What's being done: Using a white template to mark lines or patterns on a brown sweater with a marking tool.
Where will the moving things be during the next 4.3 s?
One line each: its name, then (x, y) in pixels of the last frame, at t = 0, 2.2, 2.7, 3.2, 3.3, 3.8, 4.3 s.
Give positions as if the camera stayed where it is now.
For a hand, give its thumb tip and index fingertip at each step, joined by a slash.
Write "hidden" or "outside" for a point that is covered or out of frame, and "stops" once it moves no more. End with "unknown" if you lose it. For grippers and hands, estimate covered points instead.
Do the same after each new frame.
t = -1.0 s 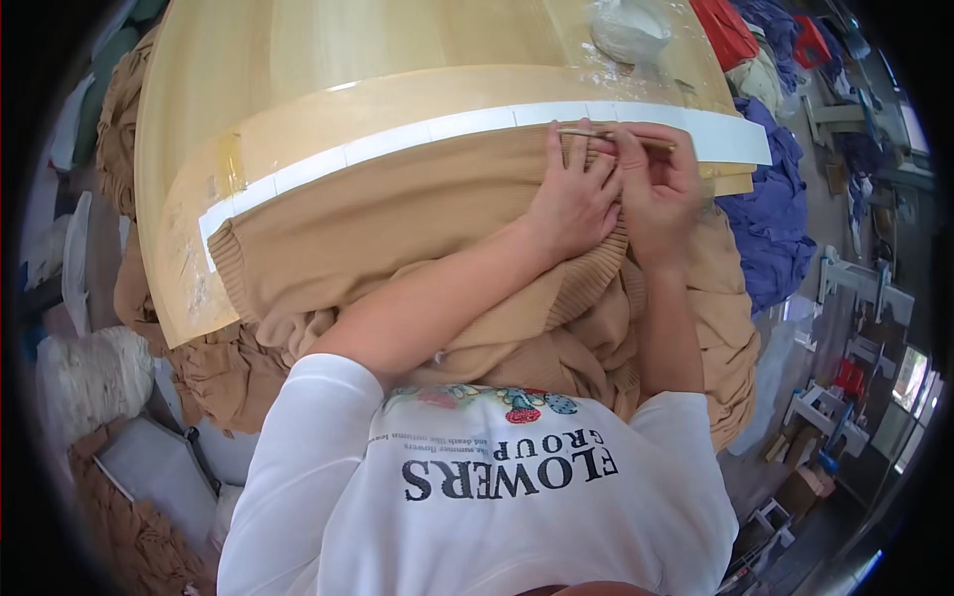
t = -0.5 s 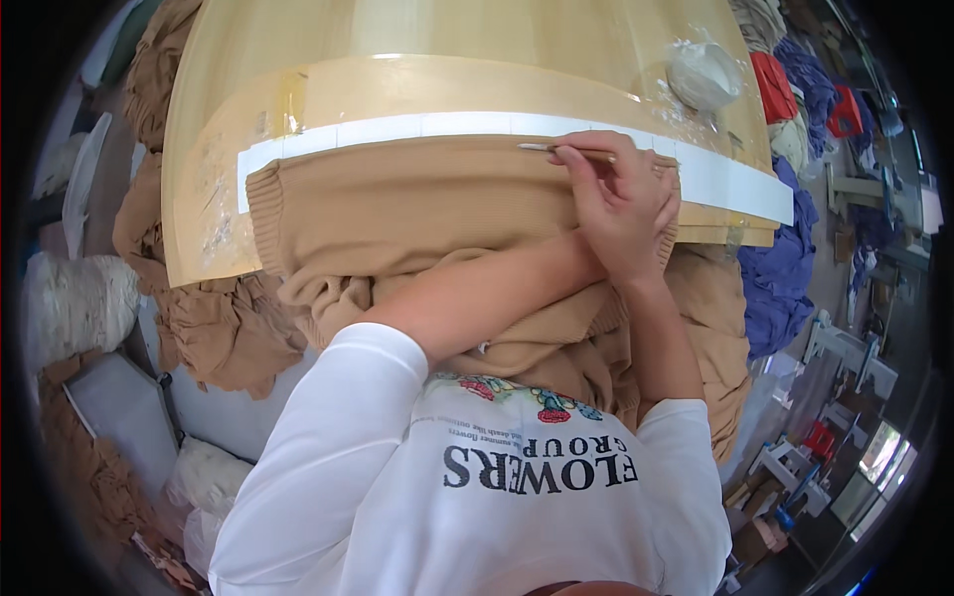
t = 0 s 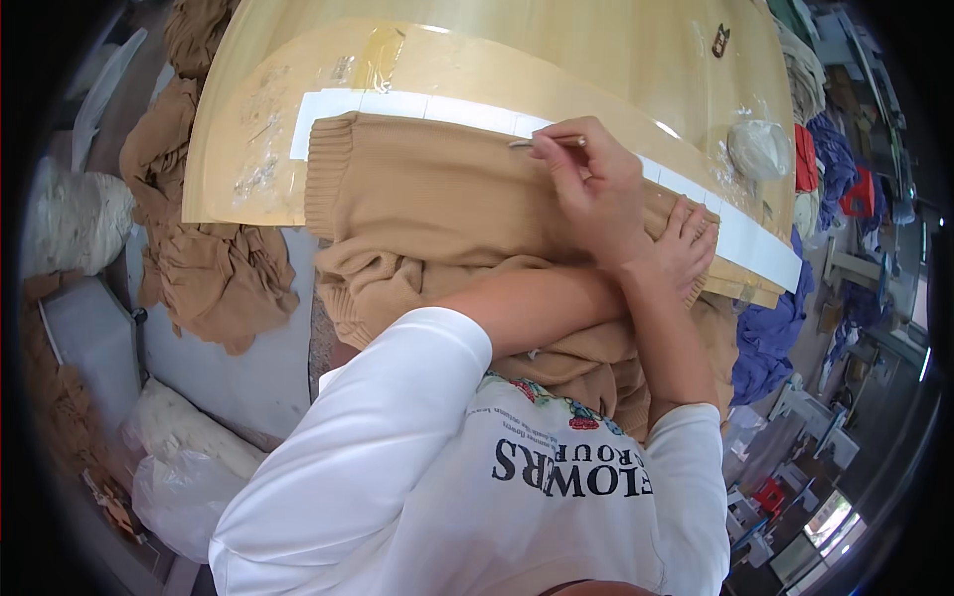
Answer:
brown knit sweater: (447, 201) (822, 141) (764, 65) (491, 164) (516, 173) (644, 149) outside
left hand: (689, 281)/(710, 244) (703, 134)/(673, 61) (659, 158)/(652, 145) outside (529, 83)/(536, 88) unknown

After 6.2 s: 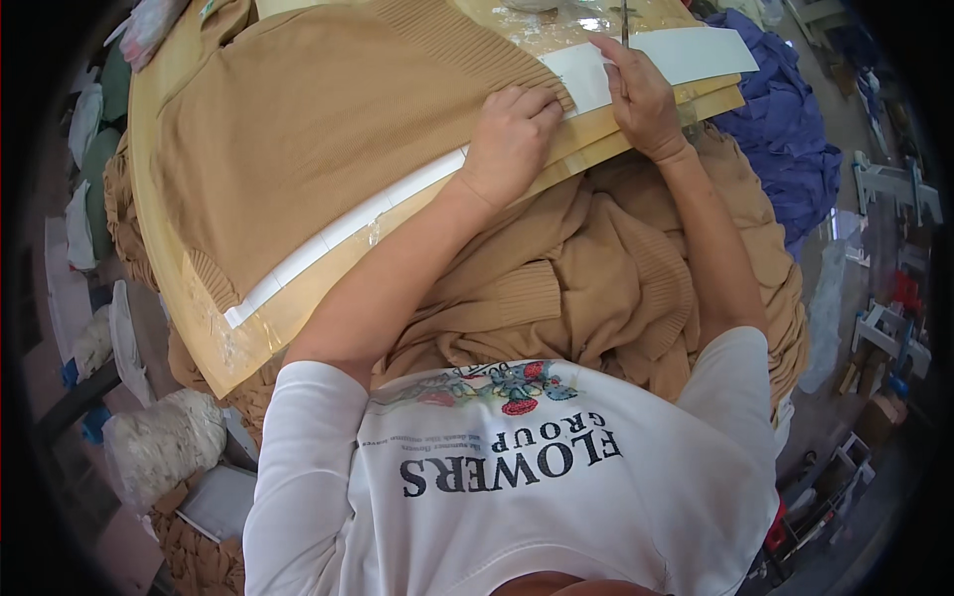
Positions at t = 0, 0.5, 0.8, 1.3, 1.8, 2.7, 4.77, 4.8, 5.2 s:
brown knit sweater: (343, 142) (325, 126) (324, 132) (325, 145) (334, 137) (318, 158) (169, 343) (165, 351) hidden
brown knit sweater: (537, 291) (537, 291) (537, 291) (537, 291) (537, 291) (537, 291) (537, 291) (537, 291) (433, 277)
thin marking brush: (625, 27) outside outside outside (599, 83) (417, 137) outside stops
left hand: (547, 127)/(560, 112) (564, 141)/(559, 121) (602, 175)/(573, 111) (602, 184)/(592, 122) (594, 184)/(593, 123) (585, 162)/(579, 110) (146, 404)/(152, 388) (152, 420)/(159, 403) (328, 388)/(304, 362)
right hand: (609, 67)/(600, 38) outside outside outside (589, 75)/(595, 73) (381, 161)/(383, 151) outside outside (413, 335)/(401, 328)

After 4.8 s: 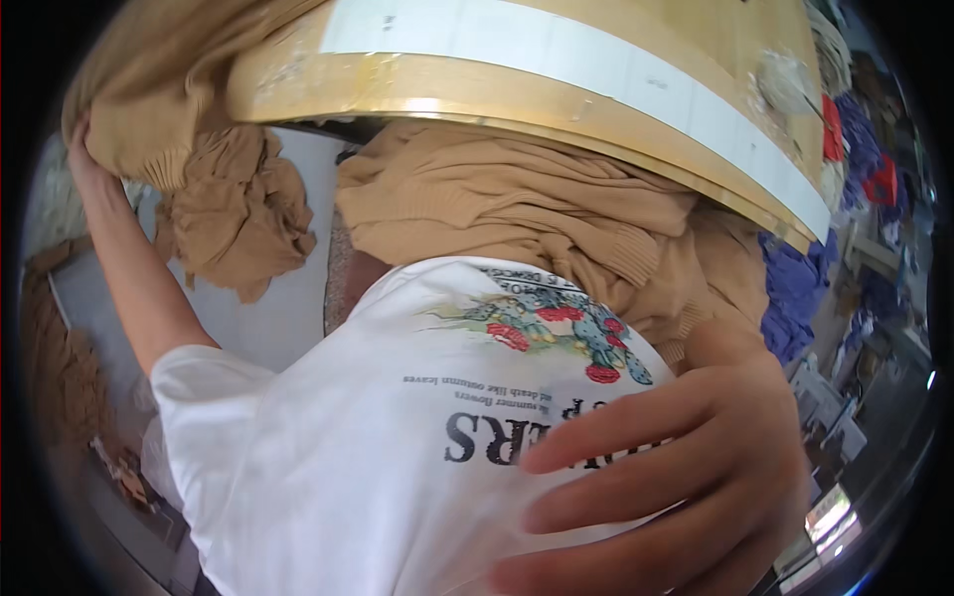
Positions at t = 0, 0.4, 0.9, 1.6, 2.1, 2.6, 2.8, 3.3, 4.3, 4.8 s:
brown knit sweater: (507, 194) (448, 217) (489, 222) (328, 371) (504, 245) (518, 281) (494, 281) (469, 257) (512, 149) (489, 133)
left hand: (92, 148)/(111, 134) (346, 218)/(337, 172) (409, 206)/(420, 196) (247, 364)/(270, 322) (354, 122)/(419, 123) (361, 244)/(397, 251) (350, 247)/(369, 109) (184, 122)/(204, 87) (371, 79)/(376, 85) (345, 38)/(342, 46)
right hand: outside/(592, 592) (516, 219)/(510, 205) (591, 194)/(587, 188) (435, 279)/(342, 238) (548, 307)/(541, 276) (499, 220)/(471, 113) (455, 210)/(440, 162) (482, 183)/(488, 127) (751, 156)/(761, 171) (740, 131)/(741, 126)

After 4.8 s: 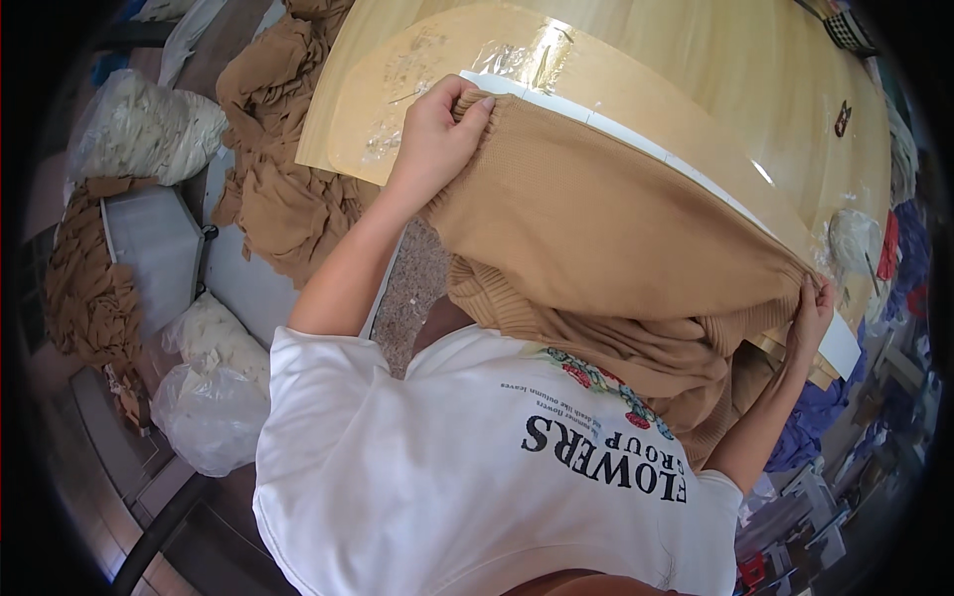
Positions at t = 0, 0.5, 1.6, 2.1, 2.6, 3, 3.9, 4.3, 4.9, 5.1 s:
brown knit sweater: (596, 238) (642, 256) (646, 247) (635, 240) (637, 237) (632, 236) (594, 220) (564, 211) (552, 209) (552, 214)
thin marking brush: (871, 270) (871, 270) (871, 270) (883, 250) (880, 324) (828, 334) (770, 252) (711, 200) (621, 150) (628, 130)
left hand: (491, 102)/(484, 107) (491, 101)/(480, 80) (763, 335)/(789, 299) (763, 344)/(792, 306) (761, 346)/(792, 306) (762, 345)/(793, 308) (755, 306)/(797, 294) (768, 346)/(799, 305) (776, 347)/(803, 309) (779, 327)/(795, 291)
right hand: (808, 278)/(810, 272) (794, 282)/(800, 280) (853, 279)/(877, 287) (889, 249)/(883, 245) (889, 335)/(883, 326) (823, 324)/(825, 323) (756, 244)/(763, 244) (696, 196)/(708, 197) (615, 153)/(626, 145) (655, 130)/(663, 120)

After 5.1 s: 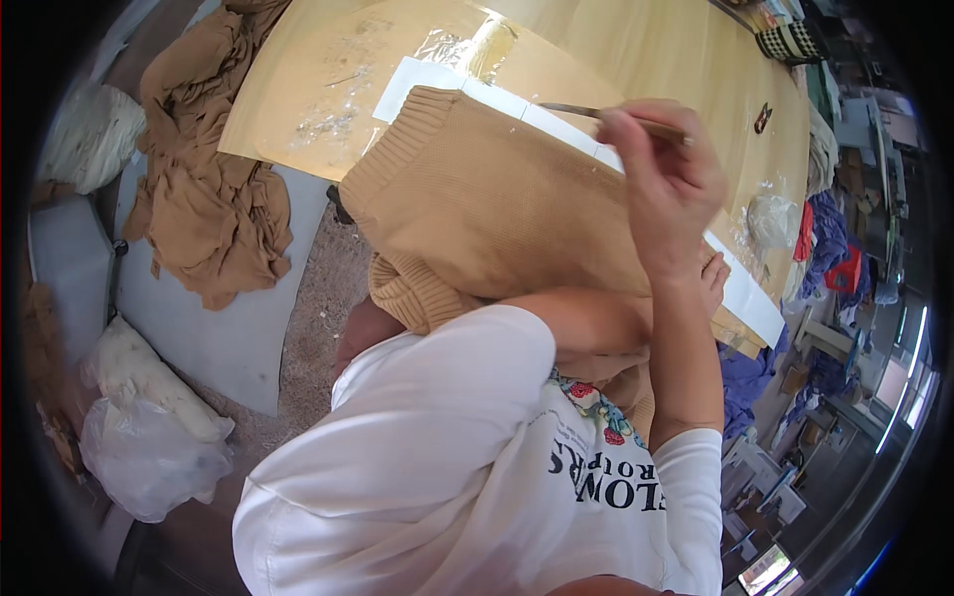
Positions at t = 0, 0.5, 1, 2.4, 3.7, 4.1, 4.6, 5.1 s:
brown knit sweater: (484, 209) (533, 235) (805, 143) (768, 194) (614, 116) (626, 120) (671, 162) (667, 144)
thin marking brush: (611, 116) (640, 195) hidden hidden (760, 282) (755, 277) (772, 341) (809, 288)
left hand: (710, 314)/(724, 281) (393, 229)/(396, 205) (550, 344)/(551, 324) (707, 25)/(728, 43) (457, 90)/(455, 83) (644, 190)/(661, 177) (698, 287)/(720, 294) (701, 293)/(717, 292)
right hand: (628, 122)/(636, 114) (608, 268)/(613, 263) unknown

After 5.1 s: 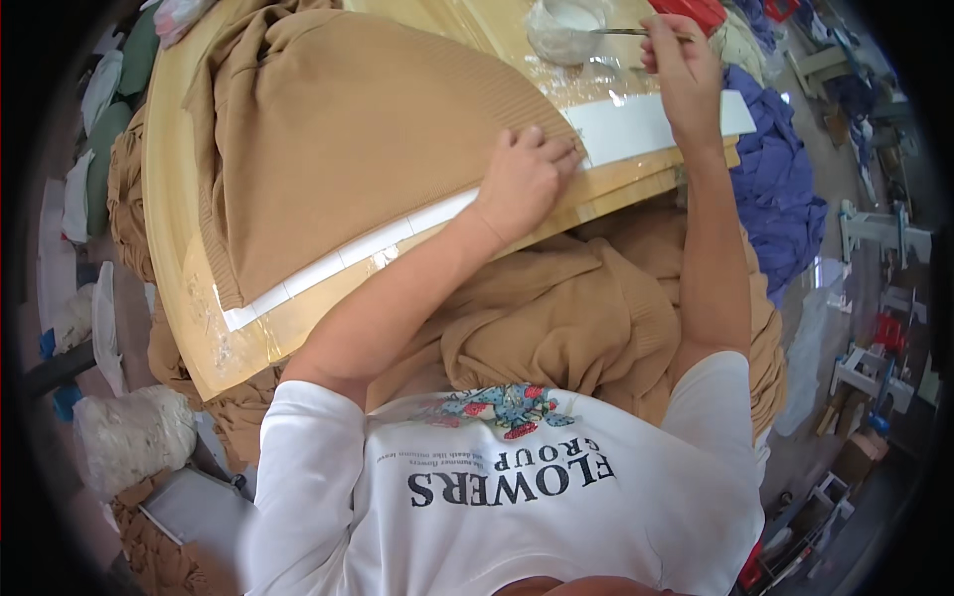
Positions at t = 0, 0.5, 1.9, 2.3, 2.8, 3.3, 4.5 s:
brown knit sweater: (358, 142) (348, 150) (343, 167) (348, 167) (334, 170) (329, 159) (195, 396)
thin marking brush: (638, 31) outside (500, 158) (397, 185) (290, 235) (257, 196) hidden
left hand: (557, 178)/(573, 158) (602, 224)/(592, 164) (601, 207)/(599, 163) (589, 194)/(591, 158) (615, 182)/(603, 151) (604, 176)/(595, 143) (263, 408)/(259, 408)
right hand: (659, 25)/(645, 22) outside (493, 154)/(504, 144) (393, 187)/(396, 178) (287, 237)/(286, 229) (253, 186)/(258, 181) (445, 364)/(426, 354)

